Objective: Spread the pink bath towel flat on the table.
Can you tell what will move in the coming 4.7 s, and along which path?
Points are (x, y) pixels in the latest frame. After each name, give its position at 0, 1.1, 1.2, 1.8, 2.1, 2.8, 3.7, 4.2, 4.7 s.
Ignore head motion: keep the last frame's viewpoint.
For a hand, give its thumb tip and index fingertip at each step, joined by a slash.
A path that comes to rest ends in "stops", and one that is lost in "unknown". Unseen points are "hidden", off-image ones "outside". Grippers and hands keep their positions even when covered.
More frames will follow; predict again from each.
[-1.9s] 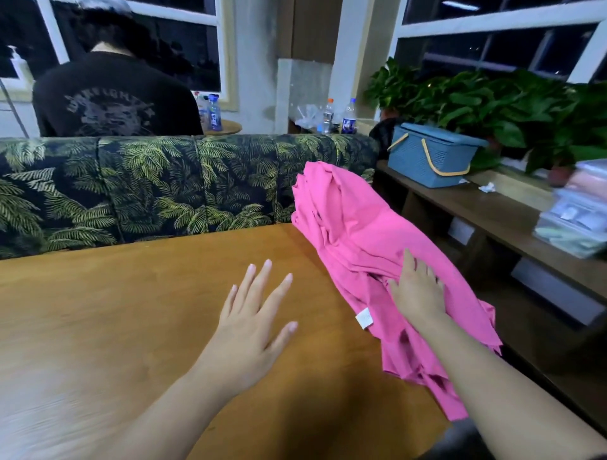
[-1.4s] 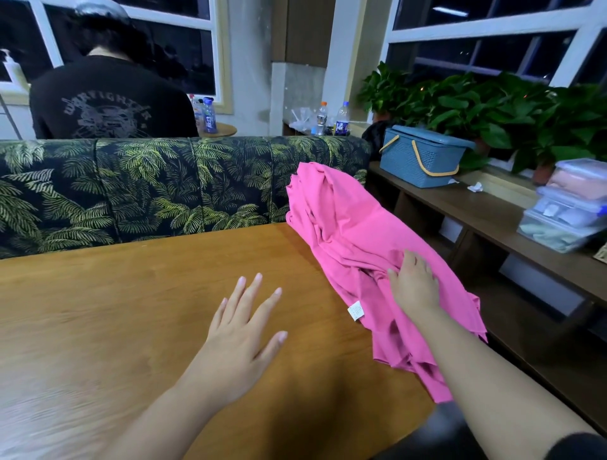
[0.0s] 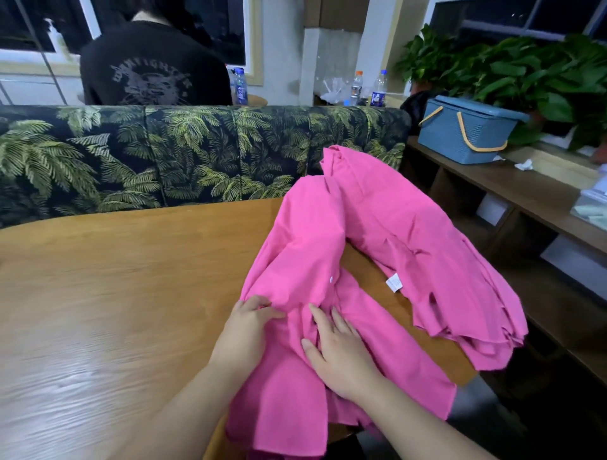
pink bath towel: (308, 322) (213, 290) (205, 279) (202, 296) (210, 316) (204, 340) (196, 331) (192, 286) (206, 248)
left hand: (250, 321)/(280, 315) (126, 289)/(150, 258) (95, 268)/(113, 243) (118, 318)/(128, 279) (89, 321)/(112, 287) (57, 341)/(66, 294) (79, 311)/(69, 278) (173, 251)/(155, 235) (166, 207)/(158, 191)
right hand: (304, 337)/(309, 299) (273, 311)/(252, 290) (284, 292)/(268, 269) (237, 319)/(233, 312) (288, 318)/(272, 314) (211, 366)/(209, 364) (212, 351)/(203, 330) (204, 268)/(210, 249) (212, 252)/(210, 239)

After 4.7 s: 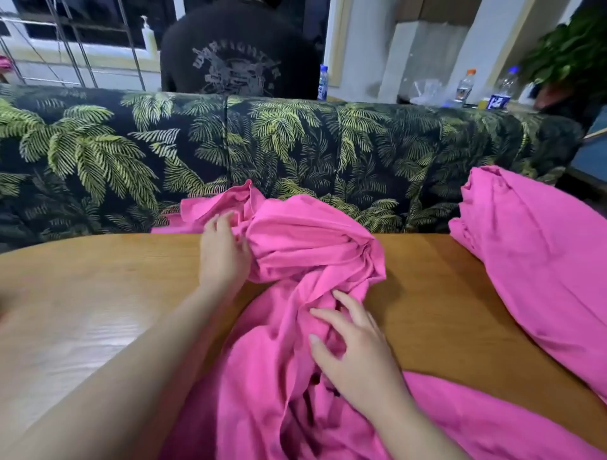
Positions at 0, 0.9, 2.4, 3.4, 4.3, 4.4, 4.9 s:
pink bath towel: (294, 318) outside outside (260, 353) (282, 312) (285, 313) (299, 316)
left hand: (238, 238)/(231, 213) (108, 402)/(122, 400) (168, 398)/(169, 367) (135, 274)/(138, 263) (309, 267)/(300, 242) (313, 268)/(300, 241) (315, 272)/(304, 248)
right hand: (307, 335)/(304, 306) (341, 457)/(337, 441) (343, 428)/(326, 389) (398, 276)/(390, 263) (385, 247)/(387, 224) (398, 246)/(402, 225) (406, 239)/(419, 234)

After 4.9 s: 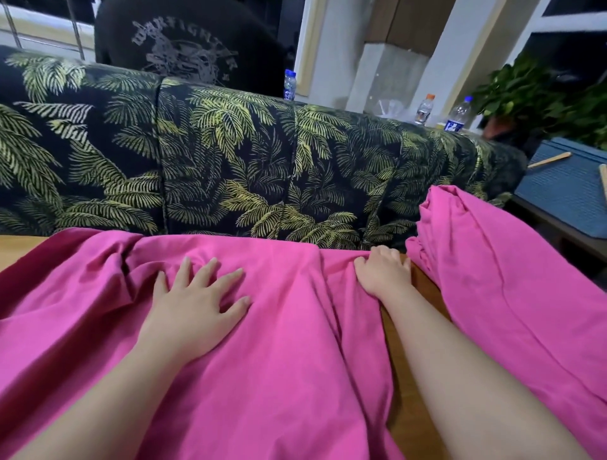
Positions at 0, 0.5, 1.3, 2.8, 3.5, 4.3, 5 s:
pink bath towel: (232, 346) (237, 351) (217, 351) outside outside outside outside
left hand: (249, 297)/(245, 263) (248, 303)/(244, 261) (99, 261)/(106, 239) outside/(118, 421) outside/(140, 365) unknown
right hand: (362, 257)/(376, 251) (356, 284)/(379, 263) (149, 278)/(164, 250) (428, 403)/(433, 392) (418, 389)/(412, 358) outside outside

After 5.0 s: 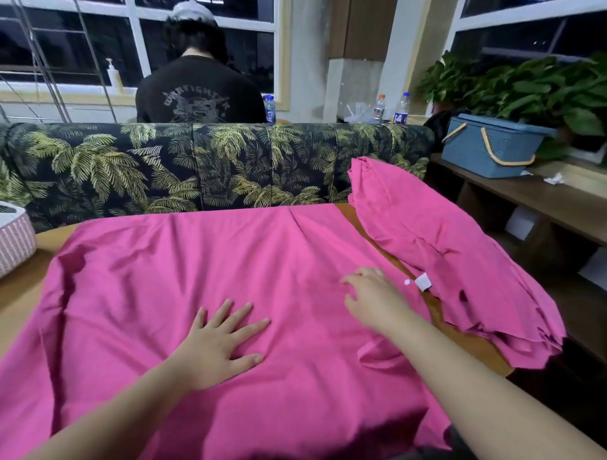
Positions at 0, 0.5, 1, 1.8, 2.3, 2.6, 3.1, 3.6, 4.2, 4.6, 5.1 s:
pink bath towel: (232, 327) (241, 305) (253, 284) (259, 282) (260, 282) (243, 278) (222, 295) (210, 321) (216, 324) (205, 319) (208, 301)
left hand: (258, 357)/(271, 317) (257, 265)/(259, 251) (270, 240)/(264, 223) (269, 244)/(260, 230) (270, 239)/(262, 225) (240, 229)/(239, 218) (79, 291)/(63, 277) (82, 355)/(66, 329) outside (66, 335)/(56, 324) (77, 282)/(51, 274)
right hand: (353, 294)/(347, 278) (329, 268)/(336, 272) (311, 222)/(313, 208) (320, 226)/(330, 217) (298, 214)/(307, 207) (261, 238)/(269, 225) (192, 282)/(197, 261) (166, 337)/(175, 309) (187, 341)/(188, 317) (197, 309)/(200, 301) (222, 282)/(233, 263)

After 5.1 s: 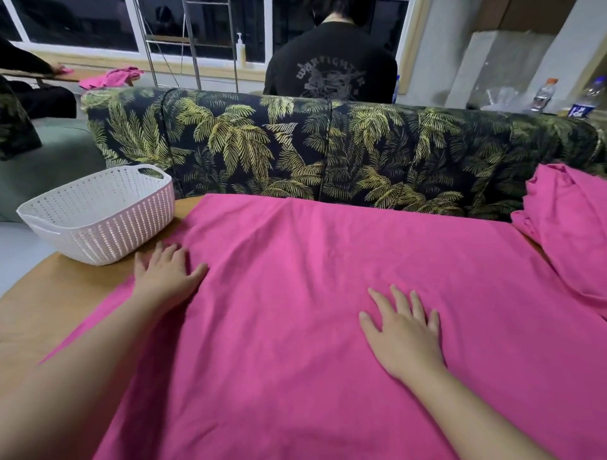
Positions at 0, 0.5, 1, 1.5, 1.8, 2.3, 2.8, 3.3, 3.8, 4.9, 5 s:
pink bath towel: (337, 322) (346, 324) (378, 382) (380, 419) (372, 407) (347, 365) (324, 304) (318, 288) (321, 294) (370, 403) (369, 400)
left hand: (206, 264)/(184, 248) (241, 257)/(232, 237) outside/(409, 378) outside outside/(222, 368) (213, 319)/(211, 297) (247, 214)/(250, 196) (254, 207)/(242, 196) (225, 249)/(220, 229) (14, 459)/(37, 425) outside/(7, 431)
right hand: (362, 308)/(372, 282) (380, 320)/(389, 291) outside outside/(507, 411) outside/(409, 382) (375, 342)/(376, 321) (343, 237)/(346, 221) (337, 238)/(344, 223) (347, 253)/(350, 237) outside/(319, 419) (337, 457)/(321, 420)

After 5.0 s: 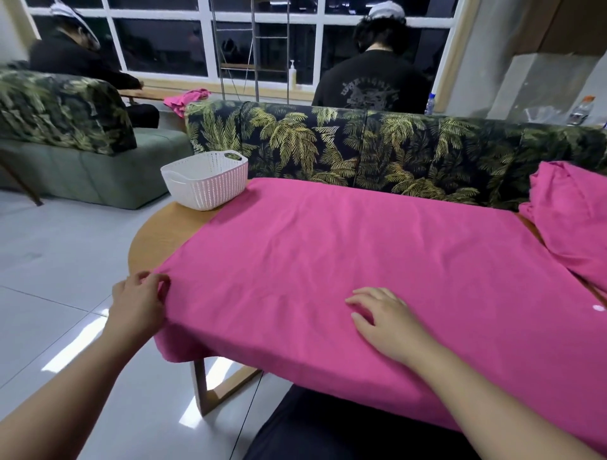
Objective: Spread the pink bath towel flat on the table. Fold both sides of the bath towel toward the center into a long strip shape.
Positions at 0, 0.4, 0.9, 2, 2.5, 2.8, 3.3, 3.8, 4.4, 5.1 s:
pink bath towel: (375, 289) (377, 285) (434, 300) (449, 291) (416, 259) (418, 244) (391, 251) (395, 268) (394, 310) (387, 258)
left hand: (159, 292)/(161, 282) (155, 288)/(142, 280) (342, 192)/(347, 184) (445, 304)/(445, 284) (422, 233)/(423, 219) (427, 225)/(418, 228) (355, 191)/(350, 194) (348, 219)/(347, 210) (351, 289)/(350, 273) (346, 164)/(343, 169)
right hand: (351, 310)/(342, 296) (374, 301)/(366, 295) (461, 318)/(453, 311) outside (516, 256)/(515, 246) (500, 195)/(494, 194) (445, 225)/(451, 215) (458, 248)/(460, 237) (539, 339)/(512, 317) (443, 227)/(441, 218)

